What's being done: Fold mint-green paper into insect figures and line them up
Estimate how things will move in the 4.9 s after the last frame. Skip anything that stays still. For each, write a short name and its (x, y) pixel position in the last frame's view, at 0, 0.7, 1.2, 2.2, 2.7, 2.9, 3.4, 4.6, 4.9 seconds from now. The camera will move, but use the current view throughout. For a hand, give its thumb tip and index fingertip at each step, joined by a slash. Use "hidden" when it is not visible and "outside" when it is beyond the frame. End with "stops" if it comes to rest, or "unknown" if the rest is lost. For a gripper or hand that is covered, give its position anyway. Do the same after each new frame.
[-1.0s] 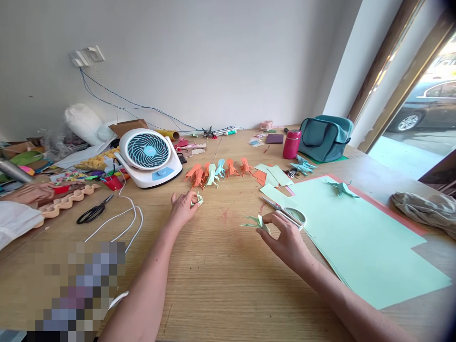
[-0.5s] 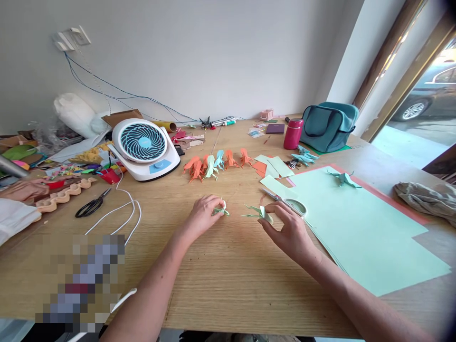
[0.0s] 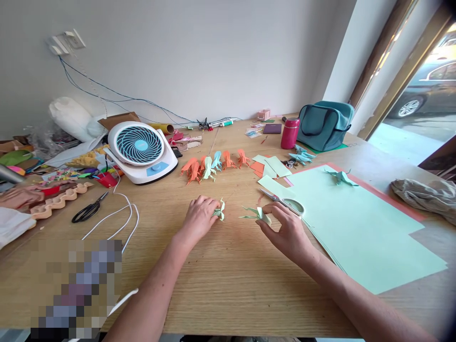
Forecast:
small mint-green paper insect piece: (219, 211) (225, 217) (231, 223) (248, 226) (256, 230) (257, 229) (253, 229) (248, 223) (252, 227)
long mint-green paper insect piece: (261, 216) (261, 215) (258, 218) (264, 220) (270, 216) (270, 215) (267, 203) (262, 220) (260, 224)
left hand: (216, 216)/(220, 210) (219, 216)/(224, 220) (230, 214)/(226, 228) (254, 246)/(252, 218) (256, 238)/(259, 227) (260, 238)/(261, 228) (254, 224)/(247, 222) (249, 227)/(252, 215) (251, 228)/(259, 218)
right hand: (261, 218)/(262, 217) (260, 218)/(262, 217) (265, 221)/(261, 217) (263, 223)/(263, 224) (267, 218)/(268, 218) (266, 217)/(268, 218) (265, 211)/(266, 212) (270, 224)/(267, 223) (267, 225)/(265, 227)

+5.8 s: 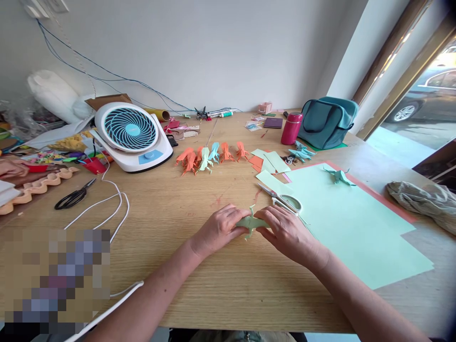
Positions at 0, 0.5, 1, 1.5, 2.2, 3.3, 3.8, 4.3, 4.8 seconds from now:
small mint-green paper insect piece: (245, 222) (246, 223) (247, 220) (245, 218) (240, 218) (235, 213) (239, 218) stops
long mint-green paper insect piece: (259, 222) (261, 222) (261, 220) (261, 221) (263, 222) (273, 209) (266, 210) stops
left hand: (250, 230)/(253, 218) (250, 228)/(252, 220) (247, 224)/(257, 210) (244, 220)/(248, 212) (246, 224)/(249, 213) (243, 218)/(242, 210) (247, 224)/(247, 213) stops
right hand: (259, 225)/(256, 222) (259, 224)/(254, 222) (261, 223)/(255, 219) (260, 225)/(255, 219) (257, 227)/(255, 217) (268, 214)/(266, 207) (263, 214)/(261, 208) (263, 212)/(262, 208) (263, 212)/(263, 212)

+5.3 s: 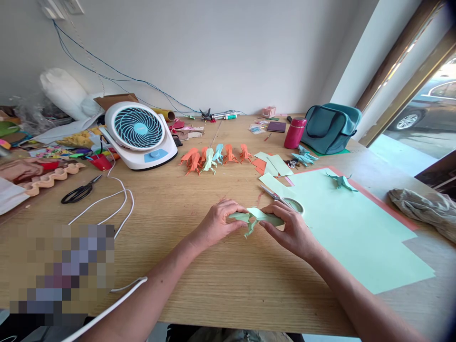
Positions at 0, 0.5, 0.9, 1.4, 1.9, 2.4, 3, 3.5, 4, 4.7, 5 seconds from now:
left hand: (249, 225)/(248, 215) (250, 226)/(248, 217) (250, 223)/(250, 214) (247, 222)/(252, 213) (244, 218)/(250, 210) (243, 217)/(248, 209) (242, 216)/(246, 208) (247, 223)/(250, 214) (245, 221)/(251, 214) (246, 221)/(248, 213) (249, 221)/(249, 213)
right hand: (261, 221)/(260, 216) (259, 223)/(255, 216) (257, 223)/(254, 214) (258, 221)/(255, 211) (258, 219)/(255, 212) (258, 220)/(255, 211) (259, 220)/(252, 213) (258, 224)/(252, 213) (255, 221)/(254, 218) (253, 227)/(255, 217) (256, 225)/(252, 215)

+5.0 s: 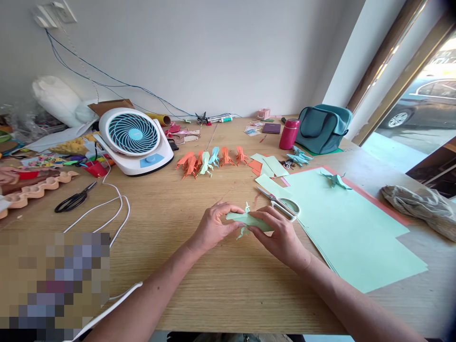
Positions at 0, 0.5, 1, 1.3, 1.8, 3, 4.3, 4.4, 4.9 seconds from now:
small mint-green paper insect piece: (237, 218) (238, 219) (238, 221) (238, 221) (237, 222) (238, 223) (241, 224) (241, 224) (244, 226)
left hand: (245, 223)/(245, 215) (245, 226)/(245, 216) (246, 227)/(245, 219) (245, 227)/(244, 220) (246, 227)/(244, 221) (245, 235)/(246, 218) (244, 227)/(242, 223) stops
right hand: (252, 226)/(248, 217) (252, 227)/(250, 220) (254, 228)/(251, 223) (253, 229)/(250, 224) (253, 233)/(251, 220) (252, 229)/(251, 222) (253, 229)/(253, 222) (255, 228)/(254, 222) (258, 232)/(253, 226)

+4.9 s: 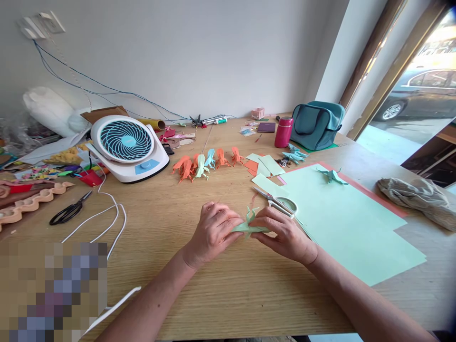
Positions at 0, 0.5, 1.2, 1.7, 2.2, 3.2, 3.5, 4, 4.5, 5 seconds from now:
small mint-green paper insect piece: (241, 228) (239, 226) (237, 225) (237, 222) (233, 218) (236, 221) (237, 223) (239, 226) (235, 219) (227, 214)
long mint-green paper insect piece: (257, 229) (259, 225) (253, 222) (257, 219) (253, 205) (258, 209) (252, 217) (250, 222) (247, 205) (230, 201)
left hand: (243, 231)/(244, 223) (243, 229)/(243, 222) (243, 227)/(242, 223) (243, 224)/(241, 219) (237, 219)/(233, 217) (239, 223)/(236, 220) (241, 224)/(238, 222) (245, 226)/(241, 225) (237, 220)/(233, 220) (230, 211)/(222, 215)
right hand: (255, 234)/(249, 228) (252, 231)/(249, 221) (256, 227)/(246, 220) (255, 230)/(248, 207) (266, 205)/(263, 198) (260, 215)/(257, 201) (252, 225)/(245, 213) (253, 224)/(243, 219) (258, 216)/(253, 197) (257, 219)/(250, 205)

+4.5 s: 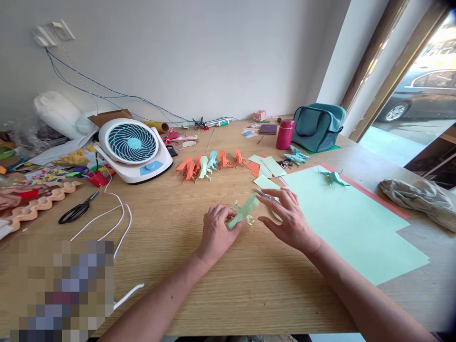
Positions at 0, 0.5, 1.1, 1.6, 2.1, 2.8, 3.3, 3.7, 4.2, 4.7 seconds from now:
small mint-green paper insect piece: (237, 219) (230, 214) (228, 219) (230, 219) (233, 219) (231, 216) (232, 216) (232, 218) (233, 222) (234, 224)
long mint-green paper insect piece: (249, 205) (232, 202) (228, 203) (226, 204) (227, 200) (222, 201) (221, 202) (222, 198) (212, 209) (212, 209)
left hand: (239, 220)/(235, 220) (233, 212)/(224, 216) (216, 216)/(221, 217) (221, 226)/(223, 226) (224, 226)/(226, 226) (227, 223)/(228, 225) (228, 225)/(228, 226) (230, 224)/(232, 226) (234, 220)/(229, 229) (234, 223)/(228, 228)
right hand: (260, 216)/(255, 197) (259, 218)/(252, 205) (249, 225)/(243, 225) (243, 228)/(241, 228) (239, 227)/(237, 228) (240, 224)/(240, 228) (237, 216)/(238, 219) (235, 215)/(242, 215) (231, 219)/(240, 216) (234, 221)/(241, 216)

